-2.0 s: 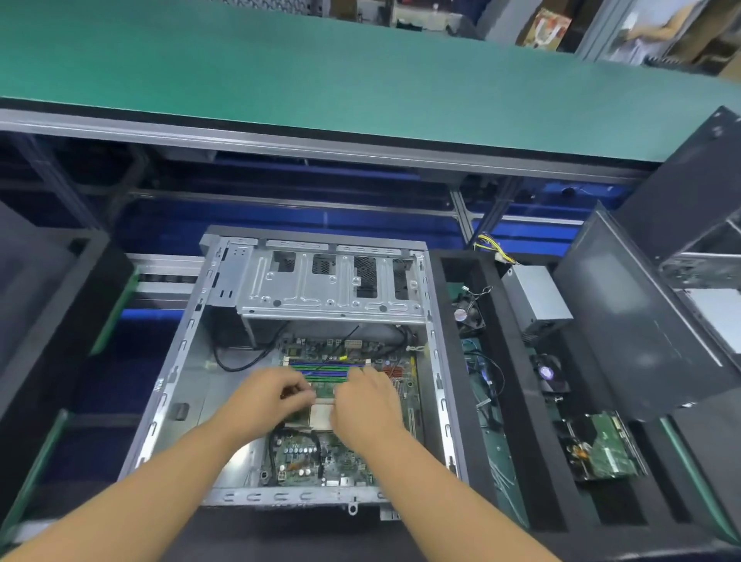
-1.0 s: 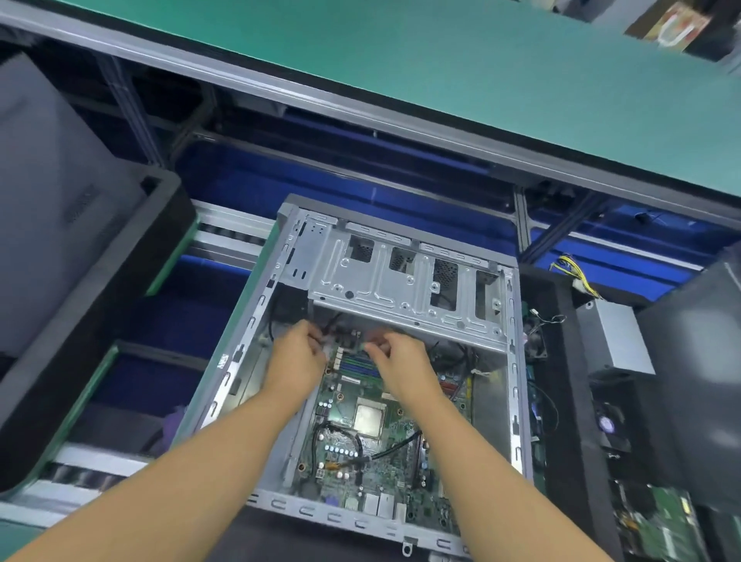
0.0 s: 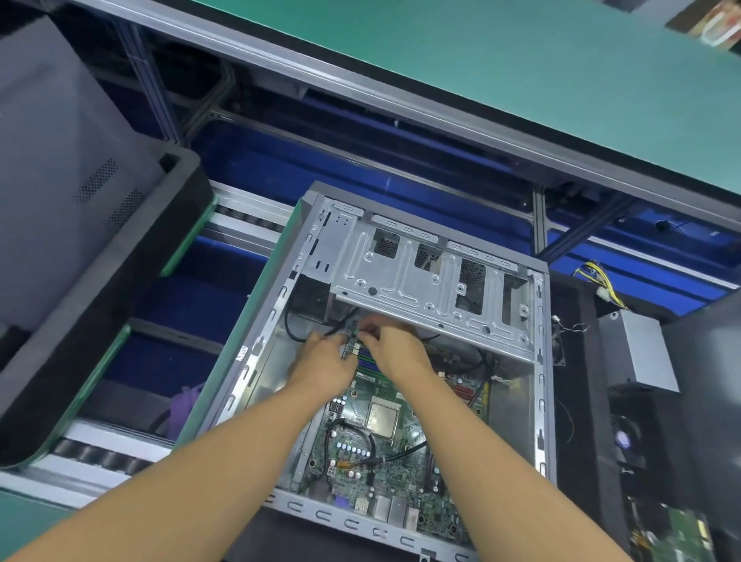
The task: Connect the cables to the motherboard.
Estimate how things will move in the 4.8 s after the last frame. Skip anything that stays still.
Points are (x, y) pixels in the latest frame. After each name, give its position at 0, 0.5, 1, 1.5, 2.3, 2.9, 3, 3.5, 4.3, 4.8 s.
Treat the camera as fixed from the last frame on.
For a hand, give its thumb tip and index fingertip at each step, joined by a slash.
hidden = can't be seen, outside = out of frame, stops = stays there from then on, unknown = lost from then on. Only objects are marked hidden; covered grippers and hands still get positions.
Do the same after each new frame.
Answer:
black cable with orange connector: (399, 454) (399, 454) (399, 454) (399, 454) (399, 454) (399, 454) (399, 454) (399, 454) (393, 452) (415, 420)
thin black cable: (353, 335) (353, 335) (353, 337) (352, 337) (353, 334) (352, 333) (353, 335) (414, 346) stops
left hand: (349, 352)/(343, 332) (351, 352)/(343, 333) (349, 354)/(343, 335) (349, 352)/(343, 334) (350, 353)/(344, 333) (350, 354)/(343, 337) (350, 355)/(343, 338) (355, 350)/(355, 350) (366, 364)/(379, 368) (396, 395)/(381, 416)
right hand: (360, 328)/(361, 327) (359, 334)/(357, 329) (359, 331)/(358, 327) (353, 333)/(353, 327) (355, 325)/(361, 324) (358, 326)/(367, 331) (353, 327)/(369, 332) (396, 363)/(391, 360) (369, 451)/(381, 441) (387, 405)/(396, 409)

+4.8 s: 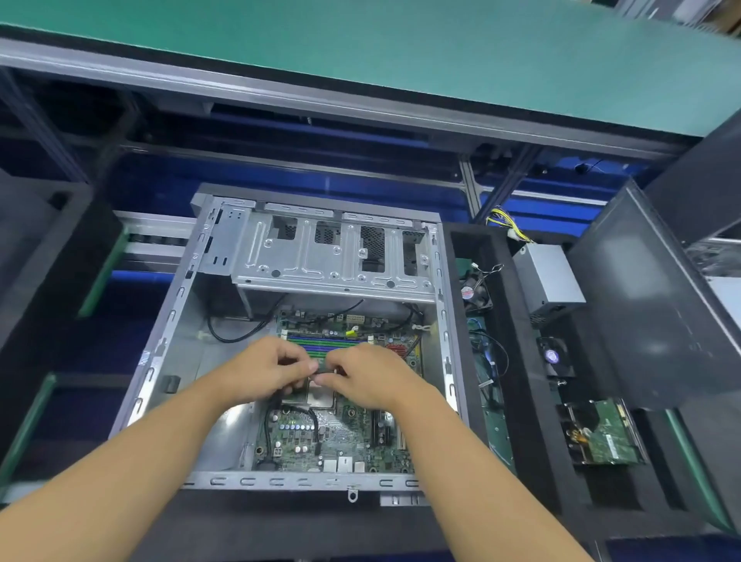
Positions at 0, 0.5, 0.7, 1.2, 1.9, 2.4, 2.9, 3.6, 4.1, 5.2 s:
black cable with orange connector: (318, 373) (329, 350) (335, 358) (354, 391) (373, 384) (386, 361) (369, 371) (401, 358) (421, 369) (423, 373)
left hand: (320, 363)/(309, 386) (314, 358)/(314, 369) (317, 375)/(313, 382) (317, 421)/(316, 421) (363, 421)/(355, 421) (401, 407)/(393, 409) (371, 398)/(376, 395) (404, 429)/(406, 420) (425, 435)/(404, 423) (433, 449)/(408, 423)
right hand: (313, 375)/(327, 378) (336, 336)/(364, 333) (357, 348)/(360, 333) (386, 343)/(403, 311) (360, 333)/(354, 301) (366, 332)/(359, 326) (361, 337)/(360, 346) (436, 325)/(424, 307) (438, 316)/(445, 304) (437, 313)/(445, 304)

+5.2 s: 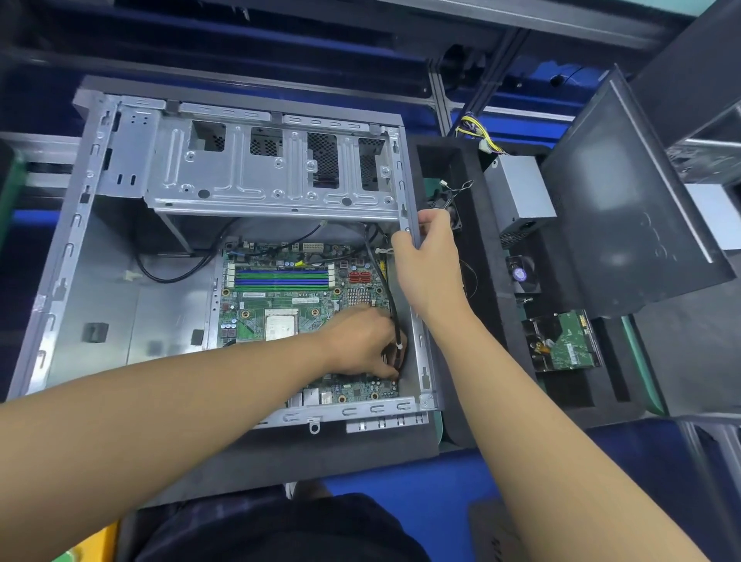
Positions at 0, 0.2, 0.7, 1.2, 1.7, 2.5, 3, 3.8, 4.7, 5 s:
left hand: (400, 373)/(374, 350) (400, 372)/(380, 353) (396, 366)/(395, 359) (398, 370)/(396, 363) (405, 377)/(388, 361) (393, 370)/(382, 358) (392, 373)/(377, 363) (394, 374)/(377, 362) (393, 380)/(376, 362) (401, 372)/(386, 362)

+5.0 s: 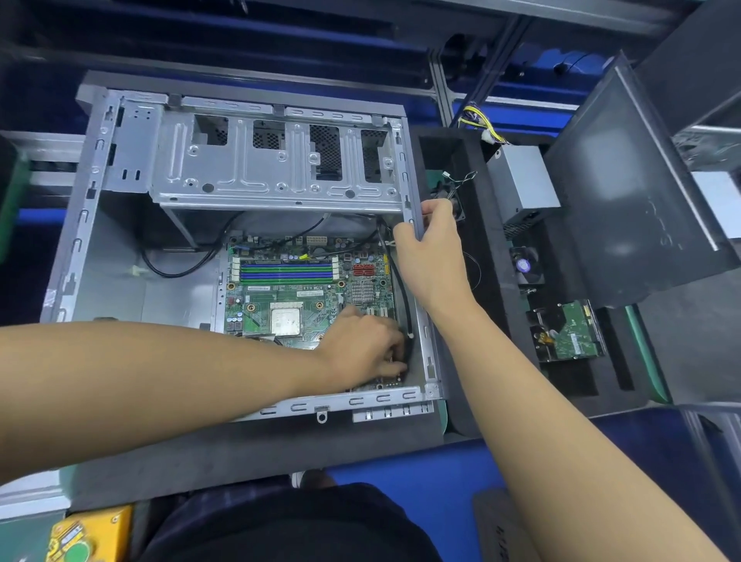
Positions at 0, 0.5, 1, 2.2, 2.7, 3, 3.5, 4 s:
left hand: (406, 364)/(391, 354) (395, 363)/(383, 356) (392, 363)/(380, 354) (398, 364)/(382, 354) (395, 364)/(386, 345) (394, 364)/(383, 356) (402, 367)/(381, 356) (396, 365)/(375, 344)

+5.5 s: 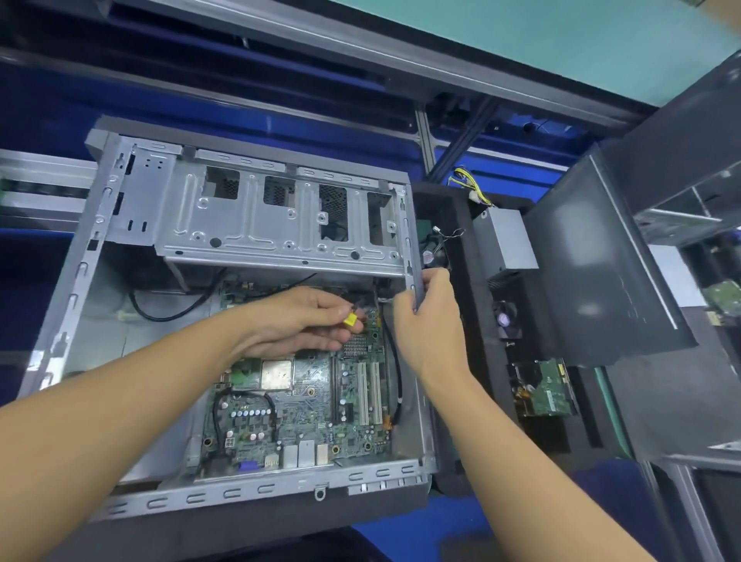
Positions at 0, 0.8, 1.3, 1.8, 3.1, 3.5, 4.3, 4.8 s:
black cable with yellow connector: (351, 319) (370, 307) (374, 312) (368, 315) (380, 311) stops
left hand: (349, 316)/(361, 320) (379, 314)/(367, 315) (377, 322)/(367, 319) (370, 327)/(361, 322) (386, 322)/(370, 319) (386, 331)/(372, 321) (376, 333)/(372, 320) (379, 324)/(372, 318)

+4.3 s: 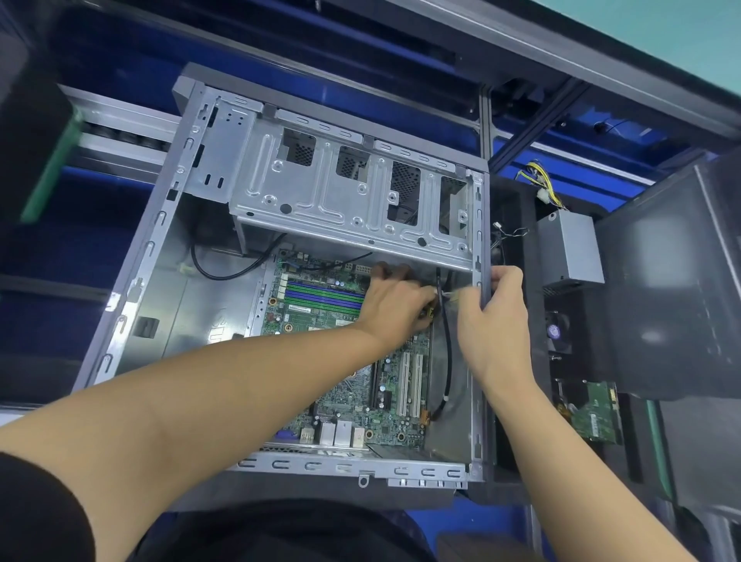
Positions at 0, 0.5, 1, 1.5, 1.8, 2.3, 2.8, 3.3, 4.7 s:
black cable with yellow connector: (431, 309) (431, 309) (431, 310) (431, 309) (431, 310) (431, 309) (430, 309) (431, 310) (382, 300)
left hand: (425, 325)/(422, 312) (429, 316)/(423, 309) (429, 314)/(422, 309) (430, 314)/(421, 313) (428, 315)/(416, 315) (426, 316)/(418, 314) (427, 316)/(421, 312) (427, 314)/(414, 313) (377, 306)/(388, 303)
right hand: (474, 287)/(478, 279) (472, 287)/(479, 278) (472, 287)/(479, 278) (474, 287)/(480, 279) (472, 287)/(480, 278) (474, 288)/(479, 280) (473, 286)/(477, 278) (473, 286)/(477, 279) (390, 307)/(386, 288)

